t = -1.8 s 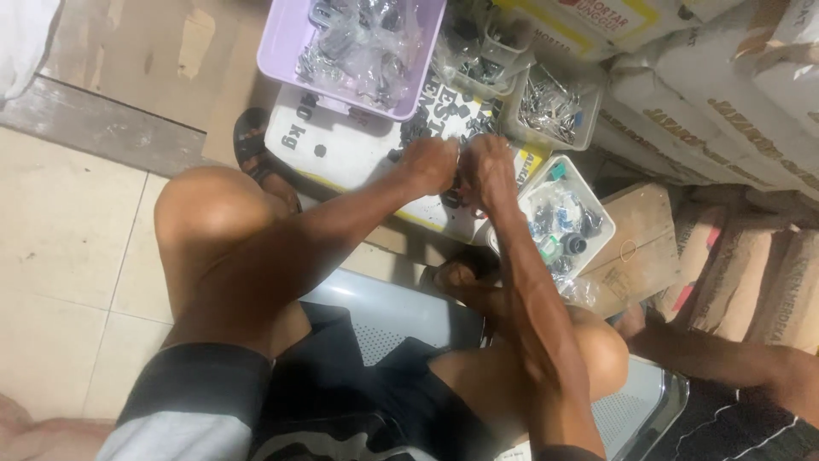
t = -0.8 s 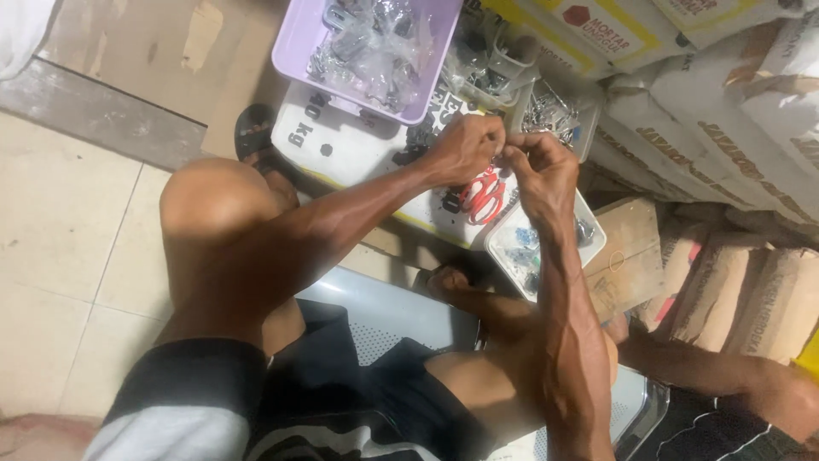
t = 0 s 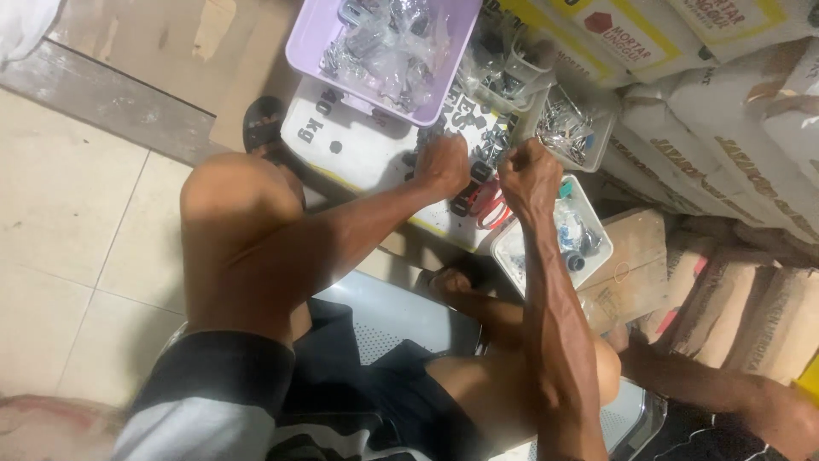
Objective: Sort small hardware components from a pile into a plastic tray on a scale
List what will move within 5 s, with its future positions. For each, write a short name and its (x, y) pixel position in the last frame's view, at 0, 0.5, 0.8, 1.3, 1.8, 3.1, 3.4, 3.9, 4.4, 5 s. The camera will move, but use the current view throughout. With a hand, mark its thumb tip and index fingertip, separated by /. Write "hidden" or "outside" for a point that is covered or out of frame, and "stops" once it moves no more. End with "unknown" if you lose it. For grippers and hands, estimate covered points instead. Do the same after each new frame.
left hand: (458, 166)/(455, 161) (448, 174)/(443, 159) (436, 186)/(436, 184) (445, 148)/(439, 157) (481, 140)/(485, 147) (442, 173)/(441, 168) (435, 165)/(436, 166) (438, 159)/(438, 163) (473, 140)/(463, 144) (479, 139)/(484, 139)
right hand: (508, 158)/(510, 164) (499, 172)/(505, 158) (502, 161)/(501, 160) (497, 176)/(495, 173) (510, 165)/(511, 157) (479, 169)/(479, 167) (483, 189)/(487, 175) (484, 177)/(486, 177) (499, 175)/(503, 176) (491, 174)/(488, 177)

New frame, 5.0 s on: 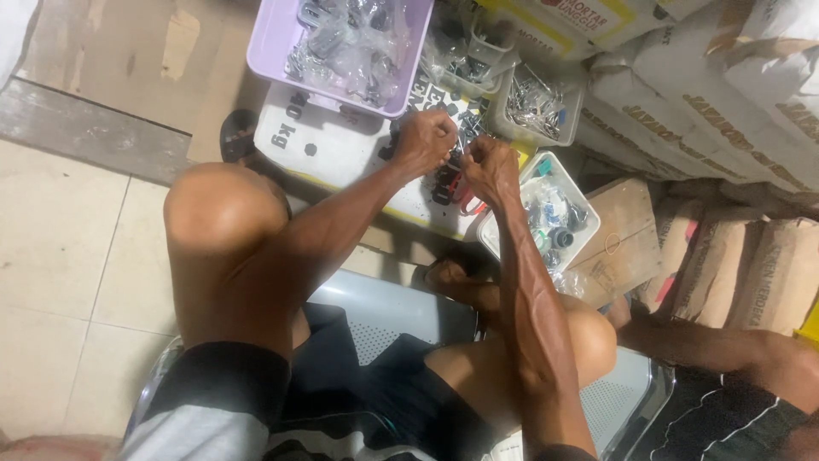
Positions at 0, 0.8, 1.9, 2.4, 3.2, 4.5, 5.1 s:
small metal screw: (463, 149) (461, 139) (473, 134) (476, 131) hidden hidden hidden
left hand: (449, 125)/(454, 124) (451, 135)/(461, 135) (467, 136)/(466, 130) (470, 129)/(468, 127) (438, 138)/(437, 135) (466, 141)/(462, 152) (464, 129)/(457, 141)
right hand: (465, 158)/(463, 161) (457, 146)/(462, 130) (481, 139)/(477, 127) (476, 138)/(480, 129) (456, 175)/(455, 164) (498, 124)/(495, 125) (478, 133)/(476, 126)

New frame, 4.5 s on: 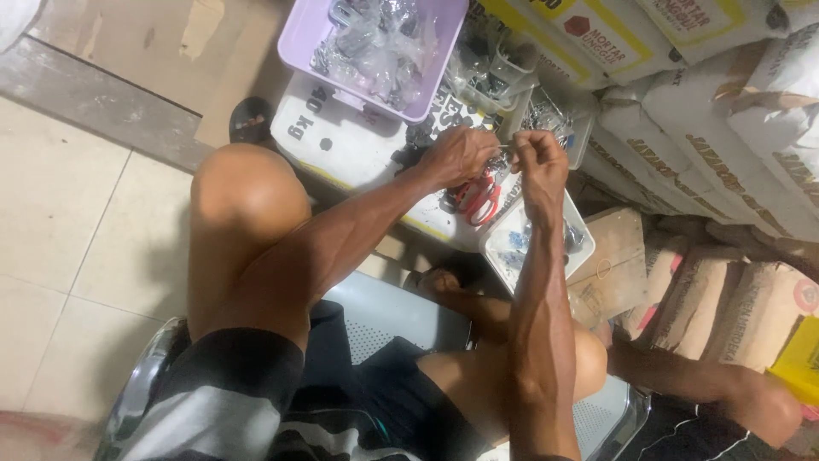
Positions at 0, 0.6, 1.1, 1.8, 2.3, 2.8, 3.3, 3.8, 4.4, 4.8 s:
small metal screw: (505, 146) (496, 141) (467, 164) hidden hidden hidden hidden hidden hidden hidden
left hand: (484, 153)/(479, 163) (484, 141)/(476, 152) (463, 137)/(462, 137) (441, 147)/(440, 157) (466, 161)/(470, 165) (448, 172)/(445, 176) (471, 152)/(464, 155) (442, 149)/(439, 141) (455, 150)/(456, 152) (508, 155)/(507, 157)
right hand: (520, 139)/(516, 140) (500, 146)/(499, 139) (462, 169)/(471, 161) (469, 181)/(466, 171) (493, 155)/(492, 146) (475, 174)/(475, 169) (472, 164)/(475, 158) (460, 178)/(469, 179) (466, 163)/(470, 152) (538, 162)/(534, 147)

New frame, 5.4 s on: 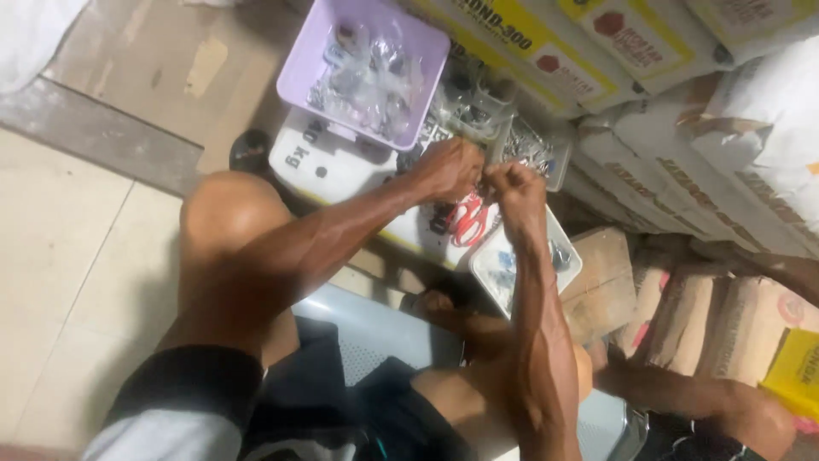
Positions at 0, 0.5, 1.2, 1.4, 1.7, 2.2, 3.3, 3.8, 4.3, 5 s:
small metal screw: (485, 170) (469, 164) hidden hidden hidden hidden hidden hidden hidden hidden
small metal screw: hidden hidden hidden hidden hidden (479, 182) (464, 179) (462, 206) hidden hidden
left hand: (474, 177)/(471, 186) (462, 166)/(453, 166) (430, 188)/(427, 192) (429, 186)/(426, 192) (432, 182)/(428, 189) (467, 183)/(469, 186) (457, 176)/(450, 185) (437, 178)/(435, 173) (443, 179)/(443, 180) (453, 174)/(459, 174)
right hand: (488, 170)/(484, 175) (472, 166)/(470, 170) (468, 190)/(468, 182) (473, 198)/(479, 186) (481, 189)/(474, 192) (484, 185)/(482, 178) (462, 187)/(471, 182) (454, 219)/(461, 211) (498, 187)/(494, 180) (480, 192)/(476, 192)

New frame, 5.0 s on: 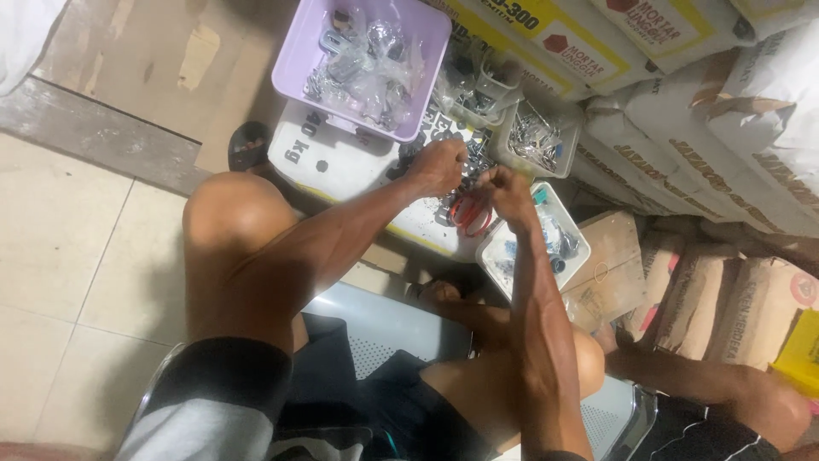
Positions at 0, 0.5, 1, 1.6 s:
left hand: (456, 165)/(463, 164) (477, 170)/(487, 166) (463, 168)/(463, 177) (473, 154)/(467, 162)
right hand: (485, 183)/(481, 183) (497, 171)/(496, 167) (487, 175)/(482, 164) (483, 169)/(482, 169)

